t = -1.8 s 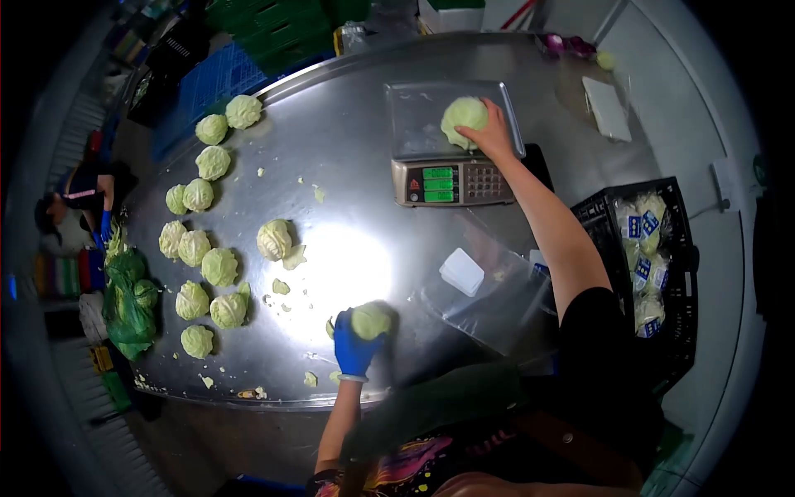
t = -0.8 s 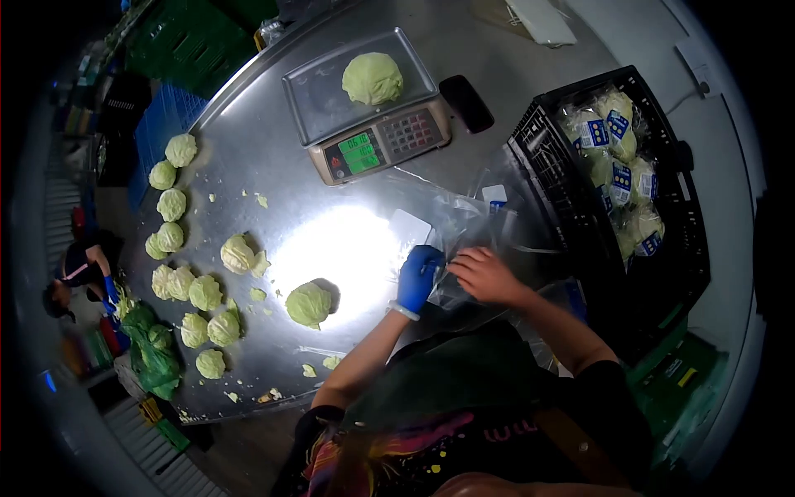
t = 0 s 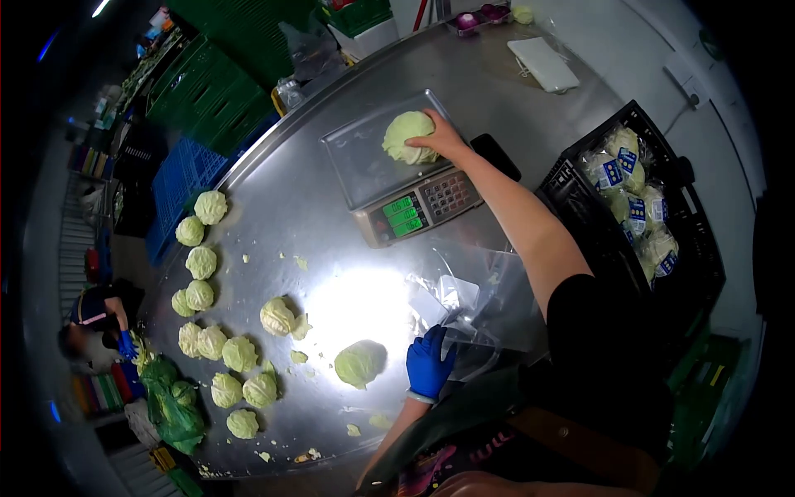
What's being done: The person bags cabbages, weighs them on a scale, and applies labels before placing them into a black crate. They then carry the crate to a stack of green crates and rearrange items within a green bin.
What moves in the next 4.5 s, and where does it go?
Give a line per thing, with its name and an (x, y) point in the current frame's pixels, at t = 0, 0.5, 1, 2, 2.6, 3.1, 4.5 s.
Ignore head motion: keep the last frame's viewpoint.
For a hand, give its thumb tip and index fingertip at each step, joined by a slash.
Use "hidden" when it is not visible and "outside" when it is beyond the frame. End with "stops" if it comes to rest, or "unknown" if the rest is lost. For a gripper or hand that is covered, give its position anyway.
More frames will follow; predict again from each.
pale green cabbage: (410, 137) (464, 362) (461, 375) (448, 424) (448, 424) (448, 424) (433, 412)
clear labeled plastic bag: (447, 326) (446, 324) (443, 366) (456, 431) (458, 424) (457, 423) (437, 406)
left hand: (442, 350)/(445, 329) (445, 358)/(446, 332) (461, 399)/(459, 375) (424, 457)/(416, 447) (440, 454)/(438, 444) (442, 454)/(430, 442) (401, 422)/(423, 417)
right hand: (411, 144)/(423, 116) (484, 355)/(467, 341) (473, 391)/(482, 359) (490, 429)/(481, 421) (462, 479)/(457, 474) (458, 481)/(458, 475) (456, 382)/(461, 379)

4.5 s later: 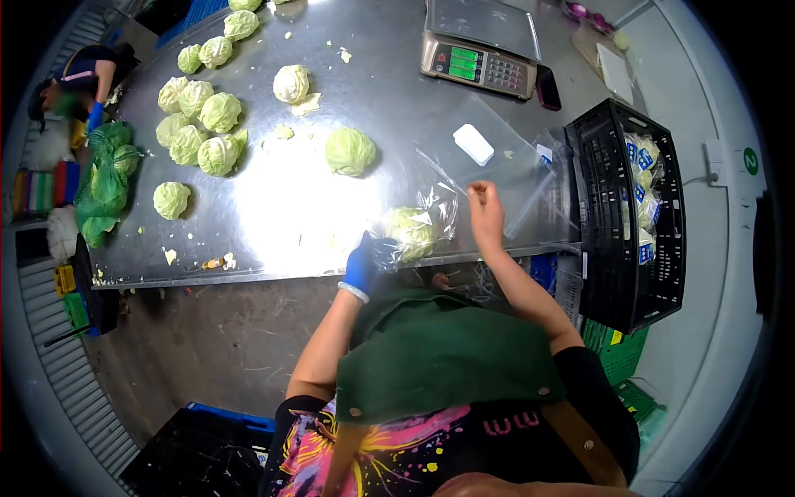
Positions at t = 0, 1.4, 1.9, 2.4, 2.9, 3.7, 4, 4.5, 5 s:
pale green cabbage: (409, 232) (668, 229) (668, 267) (672, 277) (650, 261) (652, 244) hidden hidden hidden
clear labeled plastic bag: (419, 224) (668, 228) (669, 264) (674, 275) (651, 263) (652, 246) hidden hidden hidden
clear labeled plastic bag: (491, 162) (491, 162) (491, 162) (491, 162) (491, 162) (491, 162) (485, 168) (489, 178) (429, 177)
bagged cabbage with blue label: hidden hidden (646, 247) (642, 251) (636, 244) (634, 237) (634, 237) (634, 237) hidden
left hand: (366, 233)/(390, 241) (519, 209)/(520, 198) (541, 196)/(540, 197) (642, 243)/(646, 251) (635, 246)/(638, 256) (545, 171)/(544, 166) (514, 198)/(509, 191) (483, 209)/(487, 202) (419, 222)/(424, 209)
right hand: (461, 194)/(462, 200) (687, 254)/(672, 230) (676, 288)/(669, 272) (673, 294)/(668, 283) (658, 271)/(645, 261) (639, 249)/(643, 245) (632, 233)/(642, 220) (516, 238)/(511, 224) (363, 189)/(355, 171)

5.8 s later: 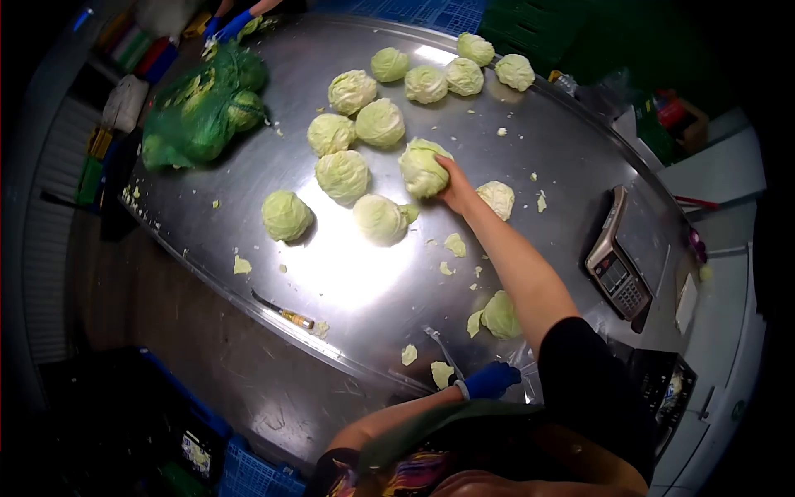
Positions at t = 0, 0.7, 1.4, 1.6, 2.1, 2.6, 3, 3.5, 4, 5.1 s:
pale green cabbage: (424, 169) (542, 409) (533, 397) (509, 414) stops
clear labeled plastic bag: (497, 360) (580, 370) (552, 418) (552, 426) (535, 437) (520, 438) (510, 434) (507, 438) (509, 437) (518, 421)
left hand: (506, 386)/(516, 382) (547, 404)/(574, 392) (542, 422)/(571, 414) (542, 432)/(565, 425) (483, 457)/(484, 435) (476, 467)/(479, 448) (461, 464)/(457, 447) (468, 470)/(461, 450) (477, 473)/(476, 454) (476, 430)/(474, 433)
right hand: (439, 159)/(433, 158) (568, 419)/(563, 401) (557, 412)/(563, 410) (572, 422)/(564, 425) (551, 466)/(558, 463) (494, 489)/(499, 482) (491, 479)/(490, 475) (485, 484)/(486, 480) (489, 488)/(492, 482) (548, 419)/(536, 423)

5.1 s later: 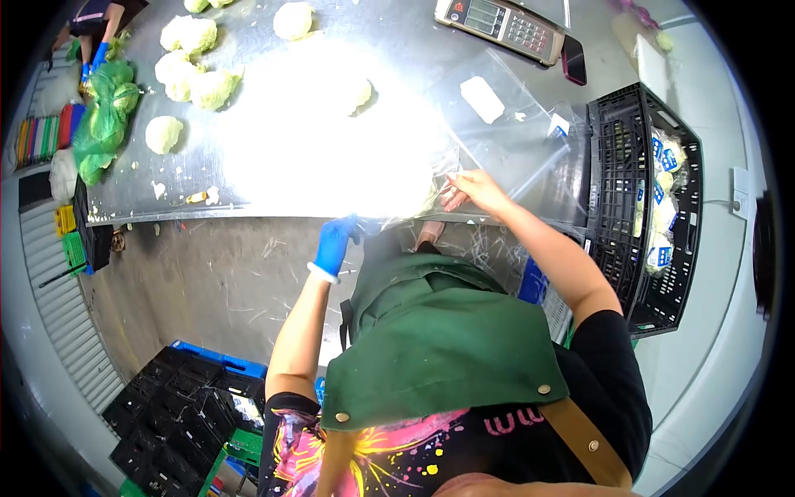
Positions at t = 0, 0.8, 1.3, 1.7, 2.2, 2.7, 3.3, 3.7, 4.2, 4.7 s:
pale green cabbage: (410, 193) (397, 178) (449, 133) (679, 208) (665, 283) (641, 62) outside outside outside (698, 191)
clear labeled plastic bag: (412, 195) (395, 178) (446, 132) (681, 206) (666, 282) (641, 60) outside outside outside (698, 188)
left hand: (353, 218)/(365, 227) (371, 176)/(375, 147) (427, 132)/(418, 124) (563, 153)/(565, 139) (484, 150)/(488, 148) (462, 167)/(464, 164) (383, 207)/(383, 193) (383, 164)/(385, 158) (425, 174)/(428, 164) (450, 135)/(454, 132)
right hand: (450, 179)/(443, 192) (406, 203)/(386, 158) (478, 128)/(464, 124) (699, 245)/(687, 208) (678, 297)/(670, 282) (670, 83)/(649, 68) outside outside (588, 1)/outside (696, 220)/(697, 204)

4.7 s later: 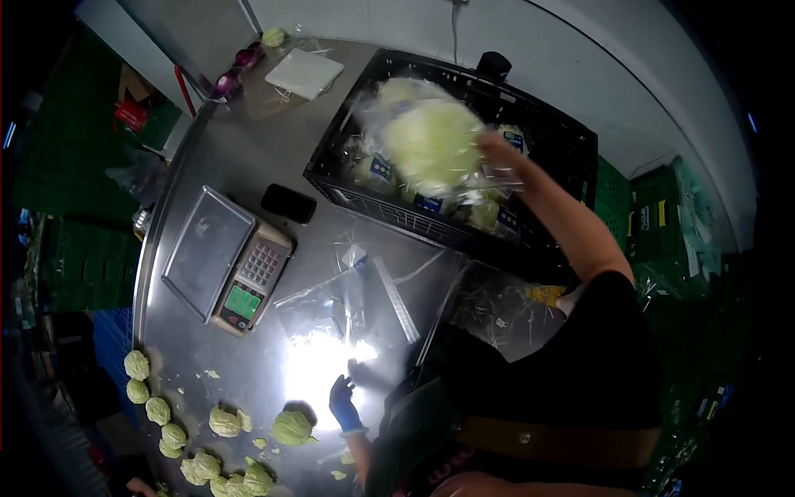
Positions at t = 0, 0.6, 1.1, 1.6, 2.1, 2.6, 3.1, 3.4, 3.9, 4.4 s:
pale green cabbage: (432, 144) (531, 189) (529, 245) hidden hidden hidden hidden hidden hidden hidden
pale green cabbage: (236, 486) (236, 486) (236, 486) (236, 486) (240, 485) (214, 478) (289, 491) (350, 472) (377, 410) (355, 426)
clear labeled plastic bag: (429, 144) (531, 189) (529, 245) hidden hidden hidden hidden hidden hidden hidden
clear labeled plastic bag: (348, 317) (344, 324) (344, 360) outside outside outside (336, 491) (338, 472) (357, 423) (352, 430)
left hand: (343, 386)/(342, 377) (377, 324)/(371, 323) (344, 413)/(339, 410) outside outside outside outside (361, 488)/(334, 495) (386, 431)/(351, 429) (380, 446)/(354, 437)
right hand: (471, 163)/(451, 143) (545, 196)/(532, 163) (398, 365)/(391, 365) (333, 409)/(313, 409) (232, 487)/(224, 478) (207, 476)/(208, 470) outside/(273, 487) (357, 482)/(335, 469) (368, 421)/(361, 395) (355, 428)/(334, 421)

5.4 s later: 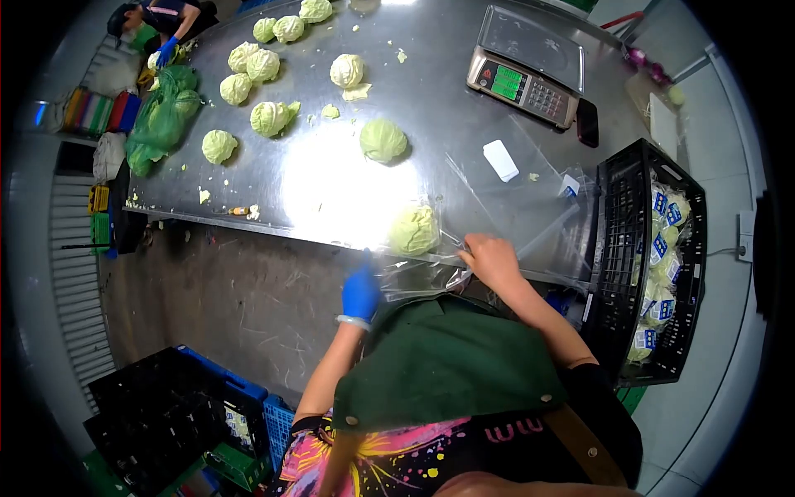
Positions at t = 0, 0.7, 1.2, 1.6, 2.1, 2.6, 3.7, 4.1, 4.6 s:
pale green cabbage: (414, 230) (414, 230) (414, 230) (409, 214) (422, 229) (411, 231) (668, 332) (650, 332) (650, 332)
clear labeled plastic bag: (417, 248) (416, 253) (413, 249) (409, 214) (420, 224) (407, 227) (670, 333) (651, 333) (651, 333)
left hand: (378, 276)/(366, 251) (370, 286)/(362, 259) (389, 272)/(382, 246) (340, 205)/(361, 197) (370, 213)/(394, 225) (386, 218)/(384, 202) (514, 228)/(519, 228) (532, 221)/(530, 212) (514, 207)/(520, 201)
right hand: (457, 253)/(469, 249) (547, 294)/(550, 296) (447, 248)/(433, 227) (443, 164)/(436, 170) (456, 191)/(459, 205) (423, 248)/(399, 209) (680, 349)/(673, 338) (649, 338)/(668, 339) (541, 254)/(540, 241)

